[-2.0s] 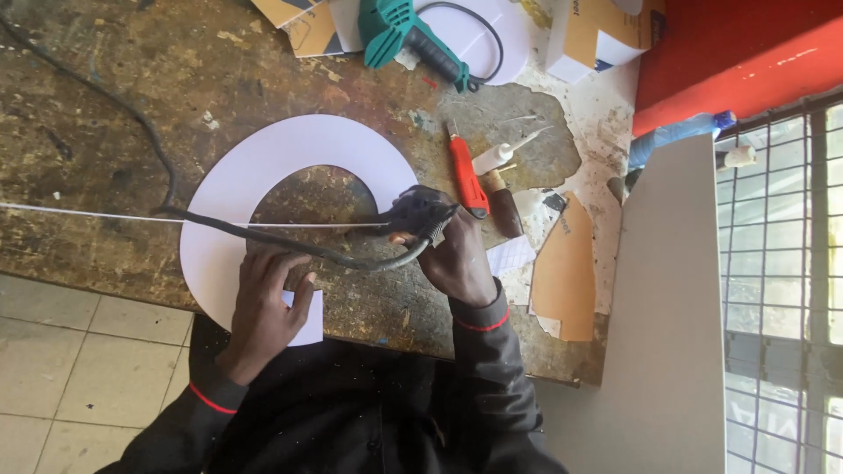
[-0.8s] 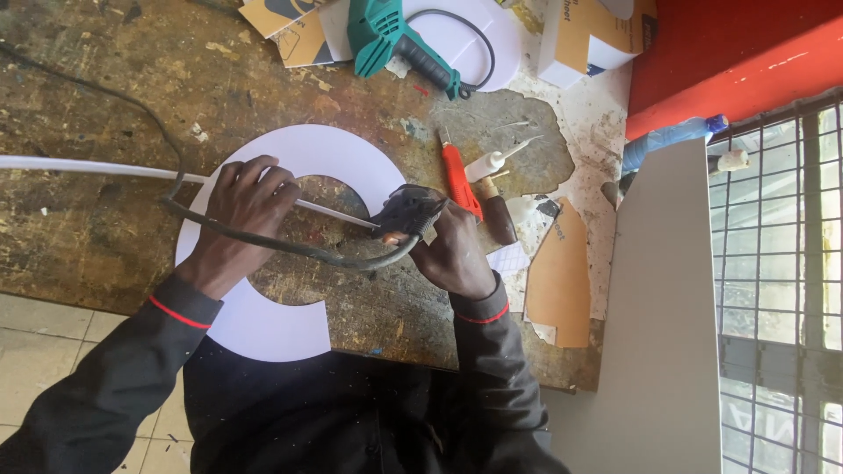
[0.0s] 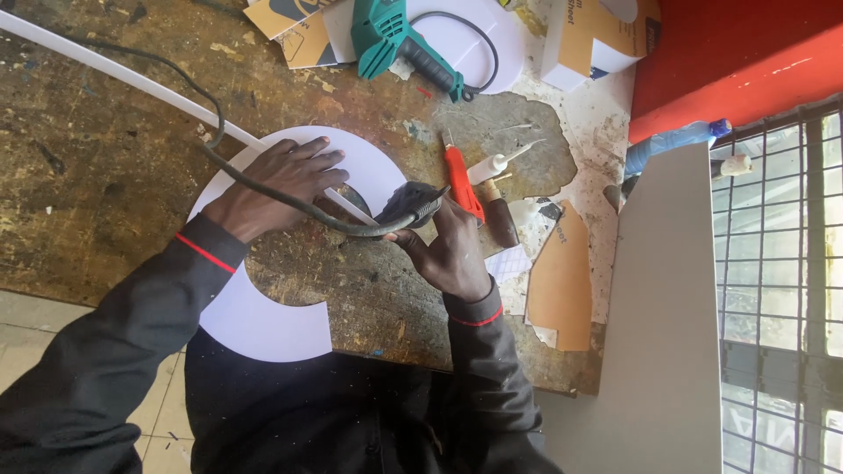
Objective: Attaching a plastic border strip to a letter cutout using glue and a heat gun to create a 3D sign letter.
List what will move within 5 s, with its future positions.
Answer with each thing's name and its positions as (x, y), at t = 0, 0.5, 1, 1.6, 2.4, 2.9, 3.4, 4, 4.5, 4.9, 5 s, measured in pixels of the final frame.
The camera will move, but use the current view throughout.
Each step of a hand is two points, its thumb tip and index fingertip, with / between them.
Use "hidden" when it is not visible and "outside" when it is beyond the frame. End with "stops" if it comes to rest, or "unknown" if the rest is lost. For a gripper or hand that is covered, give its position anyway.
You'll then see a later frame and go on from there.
white C-shaped letter cutout: (211, 217) (224, 267) (266, 325) (264, 326) (269, 333) stops
long white plastic strip: (211, 120) (207, 141) (190, 220) (188, 169) (224, 130) (210, 128) (218, 133) (233, 170) (246, 147) stops
black corded flat iron: (411, 208) (405, 207) (405, 223) (406, 214) (405, 200) (395, 152) (403, 149) (415, 153) stops
left hand: (310, 194)/(334, 188) (298, 190)/(313, 182) (302, 225)/(319, 217) (314, 214)/(327, 209) (346, 212)/(347, 205) (349, 217)/(350, 207) (350, 222)/(346, 208) (350, 224)/(343, 222) (351, 215)/(345, 214) (355, 221)/(348, 211) (355, 221)/(348, 211)
right hand: (383, 230)/(401, 200) (383, 232)/(396, 194) (387, 246)/(384, 205) (384, 242)/(387, 213) (373, 235)/(371, 219) (386, 191)/(408, 136) (391, 199)/(388, 173) (377, 216)/(376, 210) stops

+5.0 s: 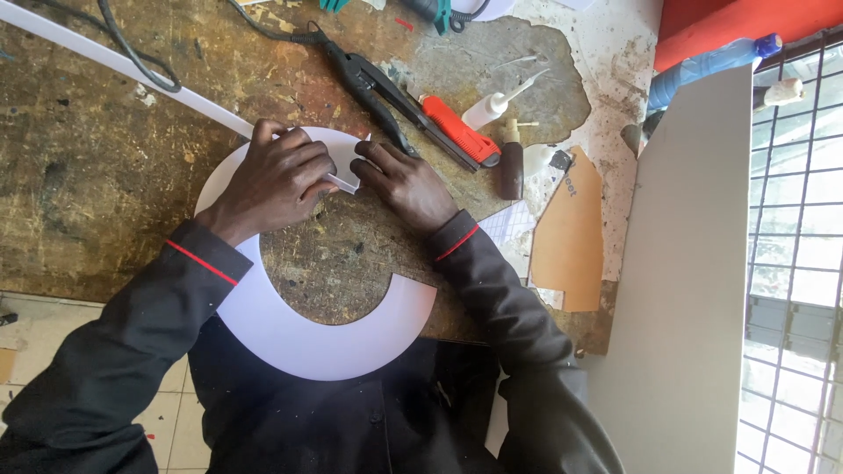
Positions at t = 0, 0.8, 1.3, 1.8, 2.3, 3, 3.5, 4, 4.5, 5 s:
long white plastic strip: (191, 100) (154, 151) (149, 162) (141, 160) (141, 159) (136, 158) (141, 155) (140, 150) (152, 154) (159, 154)
black corded flat iron: (391, 99) (377, 91) (403, 90) (447, 199) (439, 209) (378, 191) (373, 188) (380, 184) (373, 182) (371, 185)
left hand: (335, 184)/(326, 173) (322, 186)/(309, 190) (321, 189)/(309, 195) (327, 194)/(316, 190) (314, 196)/(313, 191) (324, 195)/(314, 194) (324, 200)/(317, 186) (352, 222)/(337, 162) (333, 219)/(337, 176) (358, 215)/(337, 183)
right hand: (354, 180)/(356, 173) (383, 117)/(388, 90) (403, 143)/(395, 80) (424, 226)/(416, 164) (416, 246)/(419, 178) (351, 219)/(343, 176) (351, 215)/(344, 165) (351, 226)/(350, 196) (339, 218)/(346, 164) (339, 222)/(351, 171)

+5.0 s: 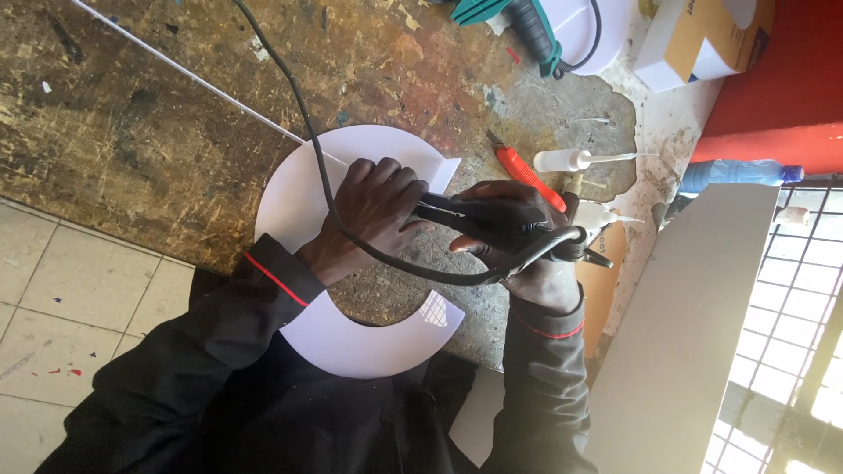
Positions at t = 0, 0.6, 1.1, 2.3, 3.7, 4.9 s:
long white plastic strip: (254, 115) (252, 114) (259, 109) (261, 110) (254, 101) (235, 90)
left hand: (427, 227)/(418, 192) (424, 222)/(417, 194) (424, 217)/(416, 195) (352, 169)/(374, 175) (378, 186)/(407, 174) (374, 185)/(399, 180)
right hand: (446, 244)/(472, 201) (441, 237)/(471, 195) (441, 242)/(461, 214) (450, 242)/(480, 192) stops

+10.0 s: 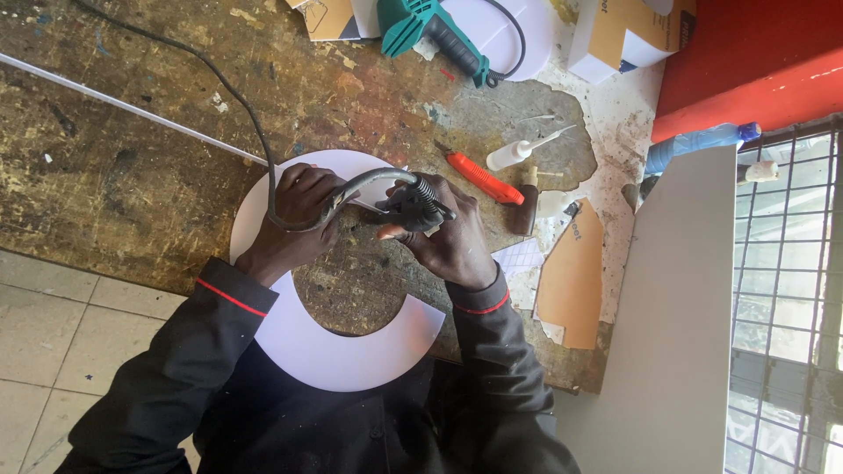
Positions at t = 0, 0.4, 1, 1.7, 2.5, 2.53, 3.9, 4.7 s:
long white plastic strip: (195, 134) (195, 134) (194, 133) (184, 132) (235, 134) (237, 135) (276, 126) (294, 136)
black corded flat iron: (415, 208) (413, 208) (414, 200) (410, 79) (439, 99) stops
left hand: (331, 201)/(353, 190) (335, 202)/(352, 195) (336, 206)/(354, 197) (333, 205)/(355, 194) (368, 204)/(362, 193) (367, 203)/(361, 193) (361, 198)/(365, 201) (366, 200)/(370, 205)
right hand: (382, 227)/(404, 178) (379, 226)/(400, 177) (379, 230)/(399, 185) (416, 106)/(422, 50) (387, 205)/(385, 189) (387, 205)/(385, 188) (389, 201)/(392, 192) (391, 201)/(392, 196)

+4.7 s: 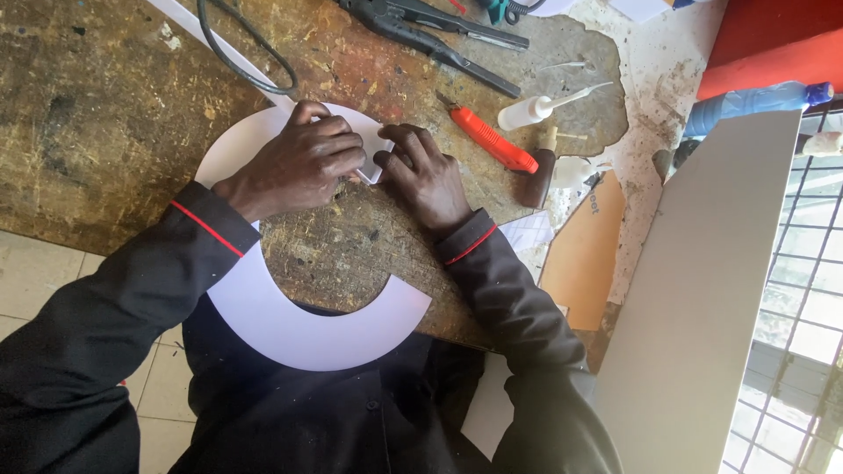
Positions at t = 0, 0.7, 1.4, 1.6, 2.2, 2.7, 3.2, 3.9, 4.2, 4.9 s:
long white plastic strip: (261, 82) (263, 81) (274, 88) (272, 86) (284, 89) (293, 94) (293, 92) (281, 100) (280, 104) (267, 92)
left hand: (352, 162)/(357, 167) (354, 174)/(357, 174) (342, 166)/(357, 179) (346, 169)/(356, 178) (345, 161)/(344, 170) (333, 155)/(340, 176) (337, 165)/(352, 167) (331, 163)/(347, 174) (344, 171)/(347, 176) (343, 173)/(330, 180)
right hand: (379, 166)/(381, 160) (381, 168)/(369, 149) (375, 169)/(374, 160) (374, 175)/(371, 158) (378, 165)/(380, 159) (375, 168)/(379, 159) (376, 170)/(378, 155) (376, 224)/(367, 192) (392, 209)/(389, 206) (446, 196)/(442, 186)

